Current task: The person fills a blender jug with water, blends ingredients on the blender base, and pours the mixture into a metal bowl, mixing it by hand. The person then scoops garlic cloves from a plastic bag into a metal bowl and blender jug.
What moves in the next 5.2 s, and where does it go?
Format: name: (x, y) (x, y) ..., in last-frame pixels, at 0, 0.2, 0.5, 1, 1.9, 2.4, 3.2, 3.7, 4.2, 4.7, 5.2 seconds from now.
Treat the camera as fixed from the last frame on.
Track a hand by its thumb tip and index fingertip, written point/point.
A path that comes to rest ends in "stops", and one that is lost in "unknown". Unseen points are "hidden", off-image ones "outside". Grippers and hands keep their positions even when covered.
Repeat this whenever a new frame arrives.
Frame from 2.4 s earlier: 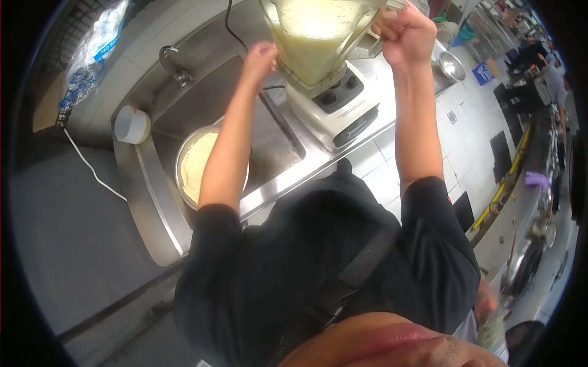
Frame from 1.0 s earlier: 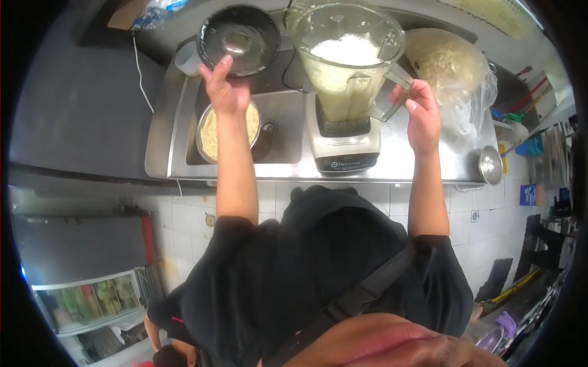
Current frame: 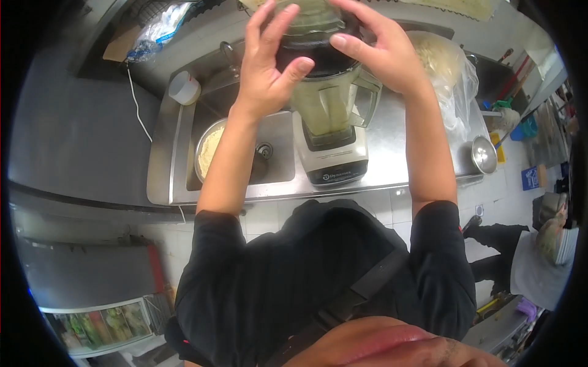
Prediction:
clear blender jug: (323, 96) (323, 96) (323, 96) (323, 96) (323, 96) (323, 96) (323, 96) (323, 96) (319, 102) (232, 94) (187, 124)
black blender lid: (317, 41) (314, 43) (315, 58) (311, 68) (313, 68) (314, 67) (316, 66) (364, 39) (322, 48) (208, 52) (139, 118)
left hand: (319, 65)/(294, 7) (315, 64)/(302, 13) (280, 28)/(284, 1) (284, 32)/outside (282, 32)/outside (282, 32)/(288, 0) (282, 30)/(293, 2) (345, 82)/(350, 3) (325, 72)/(339, 8) (165, 82)/outside (137, 112)/(133, 79)
right hand: (335, 39)/outside (342, 49)/(341, 6) (379, 101)/(382, 68) (352, 167)/(367, 138) (354, 167)/(367, 139) (354, 166)/(367, 139) (356, 164)/(367, 139) (372, 148)/(386, 119) (354, 79)/(362, 86) (265, 50)/(285, 52) (193, 103)/(207, 105)

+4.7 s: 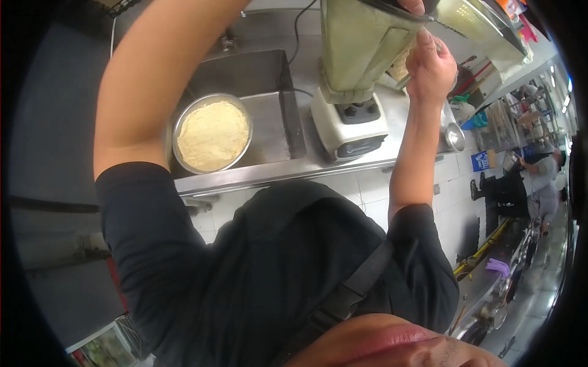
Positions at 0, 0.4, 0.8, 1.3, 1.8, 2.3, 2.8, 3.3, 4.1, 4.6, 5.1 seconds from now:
clear blender jug: (360, 48) (227, 76) (227, 93) (226, 99) (215, 89) (211, 87) (273, 50) (440, 78) (440, 104) stops
black blender lid: (400, 7) (169, 49) (132, 133) (155, 162) (153, 171) (156, 184) (194, 182) (312, 122) (339, 74) stops
plastic bag of garlic cloves: (400, 68) (400, 68) (400, 68) (400, 68) (400, 68) (400, 68) (400, 68) (400, 68) (400, 68) (426, 67) (410, 67)
left hand: (410, 10)/outside (185, 31)/outside (128, 133)/(124, 122) (146, 163)/(145, 158) (143, 175)/(142, 170) (138, 197)/(146, 184) (174, 212)/(174, 179) (285, 129)/(278, 105) (345, 49)/(340, 47) (453, 86)/(451, 82) (426, 74)/(421, 68)
right hand: (421, 31)/(416, 36) (248, 49)/(263, 56) (221, 86)/(239, 76) (216, 107)/(221, 91) (198, 118)/(198, 106) (188, 98)/(198, 82) (296, 17)/(311, 30) (463, 99)/(458, 107) (460, 109)/(457, 103) (431, 67)/(425, 60) (421, 74)/(414, 66)

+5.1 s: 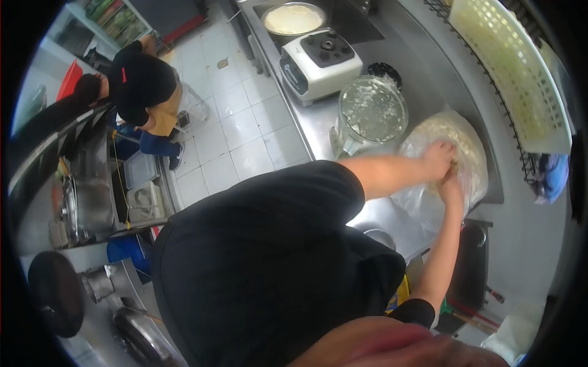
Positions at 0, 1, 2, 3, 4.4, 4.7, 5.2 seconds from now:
small steel bowl: (380, 239) (380, 239) (380, 239) (380, 239) (380, 239) (384, 245) (478, 161)
plastic bag of garlic cloves: (446, 161) (446, 162) (453, 171) (444, 163) (450, 175) (453, 177) (447, 160)
left hand: (444, 170)/(448, 161) (460, 157)/(464, 143) (453, 145)/(458, 131) (459, 152)/(461, 146) (436, 144)/(439, 139) (438, 140)/(437, 136) (456, 136)/(457, 132)
right hand: (443, 171)/(449, 163) (441, 183)/(447, 172) (433, 190)/(440, 184) (458, 157)/(472, 152) (408, 250)/(420, 249) (379, 259)/(382, 256) (471, 186)/(491, 171)

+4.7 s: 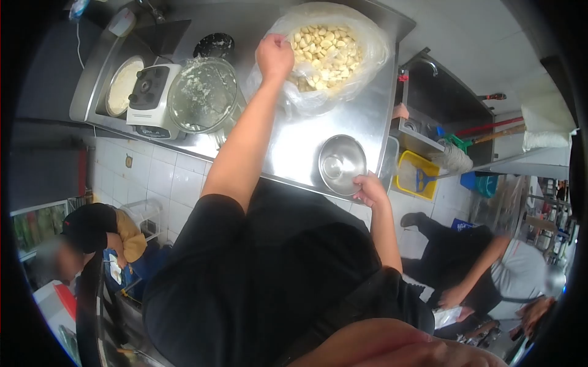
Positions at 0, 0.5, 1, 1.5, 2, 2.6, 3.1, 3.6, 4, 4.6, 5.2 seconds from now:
small steel bowl: (343, 165) (327, 19) (311, 27) (330, 36) (348, 34) (196, 66) (330, 33) (312, 36) (307, 34) (308, 35) (310, 39)
plastic bag of garlic cloves: (326, 57) (291, 52) (295, 49) (291, 49) (291, 49) (291, 49) (324, 56) (320, 62) (314, 56) (321, 57) (317, 60)
left hand: (288, 44)/(284, 41) (297, 24)/(297, 19) (302, 34)/(284, 29) (312, 40)/(288, 31) (341, 38)/(306, 11) (179, 76)/(167, 70) (310, 92)/(287, 80) (315, 104)/(316, 100) (314, 116)/(314, 116) (325, 130)/(324, 127) (305, 135)/(311, 131)
right hand: (355, 177)/(357, 169) (355, 43)/(354, 12) (334, 52)/(342, 25) (332, 55)/(347, 42) (347, 59)/(367, 40) (250, 78)/(240, 34) (350, 51)/(350, 24) (327, 48)/(330, 19) (326, 49)/(326, 23) (333, 51)/(331, 24) (327, 52)/(329, 24)

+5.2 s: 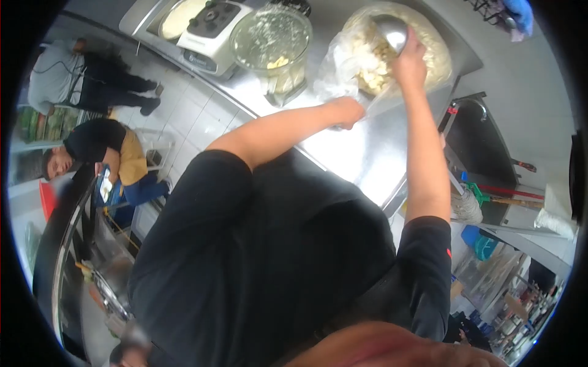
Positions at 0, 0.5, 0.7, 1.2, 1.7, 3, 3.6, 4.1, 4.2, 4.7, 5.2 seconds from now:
small steel bowl: (390, 33) (394, 30) (394, 30) (396, 28) (393, 28) (329, 9) (432, 97) (399, 70) (399, 70) (426, 77) (441, 82)
plastic bag of garlic cloves: (386, 57) (387, 52) (388, 48) (404, 54) (397, 51) (402, 45) (387, 56) (377, 40) (376, 40) (373, 45) (383, 48)
left hand: (348, 121)/(355, 120) (365, 92)/(374, 87) (364, 75)/(373, 72) (372, 43)/(367, 16) (372, 27)/(353, 26) (260, 18)/(255, 13) (366, 123)/(365, 121) (368, 125)/(372, 121) (369, 120)/(372, 117) (375, 108)/(371, 101) (355, 87)/(347, 79)
right hand: (399, 53)/(411, 29) (404, 53)/(414, 27) (403, 52)/(414, 26) (409, 46)/(418, 23) (403, 50)/(411, 36) (349, 27)/outside (431, 122)/(456, 108) (405, 100)/(423, 79) (403, 100)/(421, 80) (421, 107)/(437, 91) (433, 110)/(448, 96)

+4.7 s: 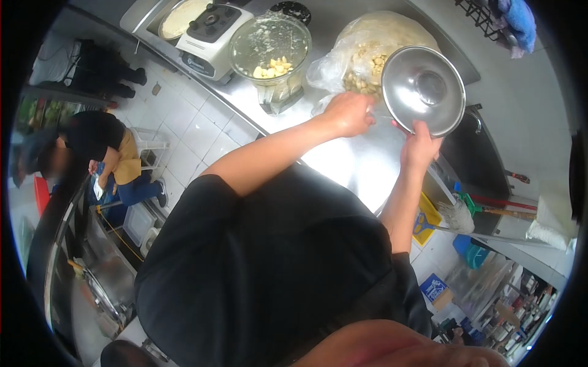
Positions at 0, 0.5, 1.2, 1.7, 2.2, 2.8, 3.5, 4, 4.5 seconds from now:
small steel bowl: (424, 91) (438, 96) (423, 93) (440, 103) (462, 107) (467, 75) (444, 68) (459, 83) (453, 97)
plastic bag of garlic cloves: (372, 57) (382, 60) (377, 62) (390, 68) (393, 63) (395, 56) (390, 58) stops
left hand: (371, 121)/(367, 113) (352, 98)/(344, 90) (338, 112)/(329, 105) (328, 30)/(303, 37) (391, 90)/(401, 81) (404, 47)/(412, 47) (382, 36)/(399, 21) (386, 32)/(392, 22) (418, 43)/(419, 46)
right hand: (417, 121)/(434, 105) (428, 124)/(444, 110) (418, 122)/(436, 107) (432, 129)/(446, 116) (450, 133)/(462, 121) (450, 86)/(442, 65) (450, 89)/(451, 85) (467, 108)/(480, 96) (457, 122)/(468, 113)

